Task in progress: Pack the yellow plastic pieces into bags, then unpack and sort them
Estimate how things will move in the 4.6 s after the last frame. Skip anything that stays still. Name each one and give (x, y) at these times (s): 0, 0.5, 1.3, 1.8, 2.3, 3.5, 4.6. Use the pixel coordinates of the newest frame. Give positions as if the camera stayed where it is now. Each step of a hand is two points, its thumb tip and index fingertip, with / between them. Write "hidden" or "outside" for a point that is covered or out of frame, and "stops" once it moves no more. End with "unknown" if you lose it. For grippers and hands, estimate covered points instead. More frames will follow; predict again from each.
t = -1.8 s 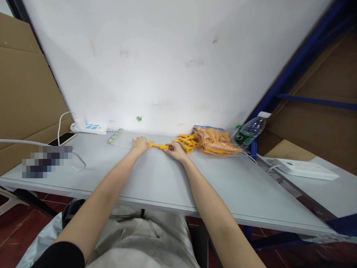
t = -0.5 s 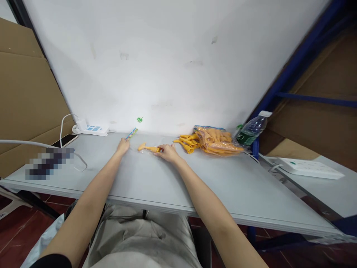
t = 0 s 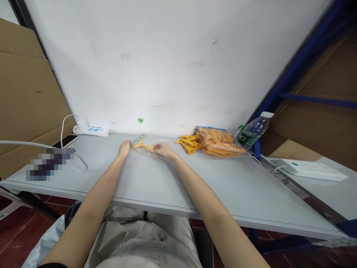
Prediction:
clear plastic bag with colorful header: (150, 146) (149, 145) (140, 142) stops
yellow plastic piece: (144, 147) (142, 148) (135, 144) (135, 145) stops
yellow plastic piece: hidden hidden (179, 142) (163, 142) (162, 143) (159, 145) (159, 142)
right hand: (150, 152)/(150, 150) (147, 154)/(147, 149) (181, 146)/(181, 142) (168, 147)/(165, 143) (167, 148)/(164, 144) (165, 147)/(162, 145) (165, 146)/(165, 143)

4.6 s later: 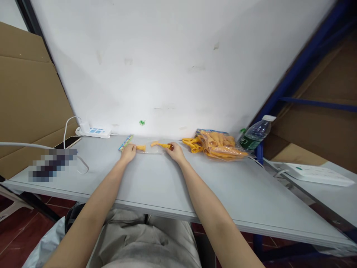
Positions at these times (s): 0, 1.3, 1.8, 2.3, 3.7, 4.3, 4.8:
clear plastic bag with colorful header: (144, 145) (153, 153) (154, 153) (152, 150) (151, 150) (151, 150) (144, 148)
yellow plastic piece: (139, 147) (149, 157) (150, 158) (146, 155) (146, 155) (146, 155) (140, 153)
yellow plastic piece: (160, 144) (151, 148) (152, 147) (145, 144) (146, 144) (146, 144) (139, 143)
yellow plastic piece: hidden hidden hidden hidden (186, 141) (179, 139) (171, 142)
left hand: (134, 146)/(137, 147) (143, 151)/(146, 146) (145, 152)/(145, 148) (139, 150)/(139, 147) (139, 150)/(140, 146) (139, 150)/(139, 147) (132, 149)/(133, 145)
right hand: (166, 149)/(166, 145) (157, 154)/(156, 148) (160, 152)/(158, 146) (179, 144)/(176, 139) (181, 148)/(183, 142) (181, 143)/(175, 138) (172, 147)/(166, 144)

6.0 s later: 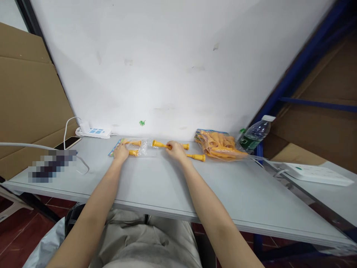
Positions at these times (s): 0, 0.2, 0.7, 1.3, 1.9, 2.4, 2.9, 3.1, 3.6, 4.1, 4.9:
clear plastic bag with colorful header: (137, 147) (137, 148) (141, 151) (142, 153) (143, 151) (144, 151) (142, 149) (142, 148) (139, 147) (143, 148) (145, 151)
yellow plastic piece: (133, 153) (133, 153) (139, 156) (140, 158) (141, 157) (142, 157) (141, 155) (140, 153) (137, 151) (140, 153) (143, 156)
yellow plastic piece: (132, 142) (132, 143) (134, 144) (137, 144) (141, 144) (140, 143) (140, 142) (137, 140) (133, 140) (139, 141) (143, 142)
yellow plastic piece: (161, 145) (157, 150) (152, 147) (151, 148) (147, 149) (145, 148) (145, 147) (144, 146) (139, 145) hidden hidden
yellow plastic piece: (181, 147) (181, 147) (181, 147) (181, 147) (181, 147) (178, 146) (174, 146) (171, 146) (165, 142) (154, 147) (150, 151)
left hand: (124, 147)/(126, 145) (125, 148)/(127, 146) (136, 148)/(138, 144) (138, 147)/(141, 146) (134, 145)/(135, 142) (136, 148)/(140, 148) (136, 147)/(137, 149) (135, 146)/(135, 146) (131, 145)/(130, 144) (136, 147)/(136, 145) (141, 148)/(139, 144)
right hand: (167, 149)/(166, 147) (164, 151)/(161, 150) (164, 151)/(160, 149) (162, 151)/(159, 151) (156, 154)/(153, 152) (175, 147)/(174, 141) (170, 146)/(169, 149) (172, 150)/(171, 147) (170, 147)/(167, 143) (161, 151)/(155, 147) (158, 154)/(156, 158)

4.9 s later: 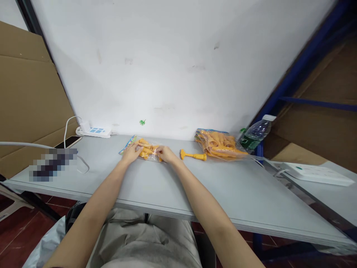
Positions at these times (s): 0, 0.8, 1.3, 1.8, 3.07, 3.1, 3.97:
yellow plastic piece: (151, 150) (146, 146) (145, 144) (144, 144) hidden hidden hidden
yellow plastic piece: (193, 156) (193, 156) (195, 156) (193, 150) (158, 147) (157, 147) (152, 151)
left hand: (142, 147)/(139, 143) (133, 142)/(136, 141) (133, 144)/(134, 141) (133, 144)/(134, 141) (134, 144)/(137, 142) (135, 144)/(137, 142) (143, 147)/(143, 143)
right hand: (158, 154)/(156, 157) (160, 150)/(156, 150) (175, 150)/(176, 149) (176, 149)/(177, 149) (163, 149)/(160, 147) (163, 149)/(160, 147) (154, 154)/(158, 156)

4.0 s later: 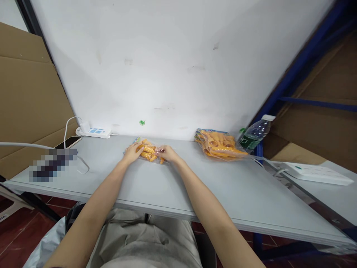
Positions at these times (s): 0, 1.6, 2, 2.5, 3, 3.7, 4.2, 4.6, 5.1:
clear plastic bag with colorful header: (150, 152) (150, 152) (145, 149) (147, 154) (152, 161) (149, 165) stops
right hand: (154, 154)/(158, 157) (152, 149)/(154, 152) (162, 143)/(160, 148) (168, 145)/(169, 143) (163, 147)/(164, 150) (161, 147)/(163, 147) stops

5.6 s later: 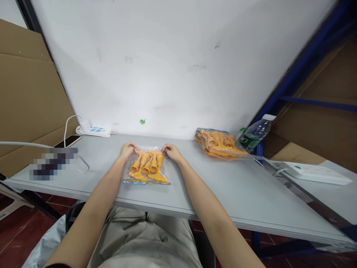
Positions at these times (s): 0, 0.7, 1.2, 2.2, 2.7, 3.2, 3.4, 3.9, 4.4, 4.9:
clear plastic bag with colorful header: (147, 165) (146, 166) (148, 169) (211, 126) (219, 135) (222, 138) stops
left hand: (135, 149)/(135, 147) (136, 149)/(135, 149) (140, 146)/(137, 147) (134, 143)/(133, 142) (135, 144)/(134, 142) (137, 144)/(135, 143) (135, 145)/(134, 143) (100, 144)/(94, 139) (91, 145)/(82, 140) (138, 151)/(139, 148)
right hand: (165, 151)/(163, 151) (157, 152)/(164, 152) (153, 153)/(154, 152) (225, 125)/(225, 122) (226, 134)/(229, 130) (232, 132)/(257, 130) (236, 136)/(273, 138) (169, 154)/(166, 149) stops

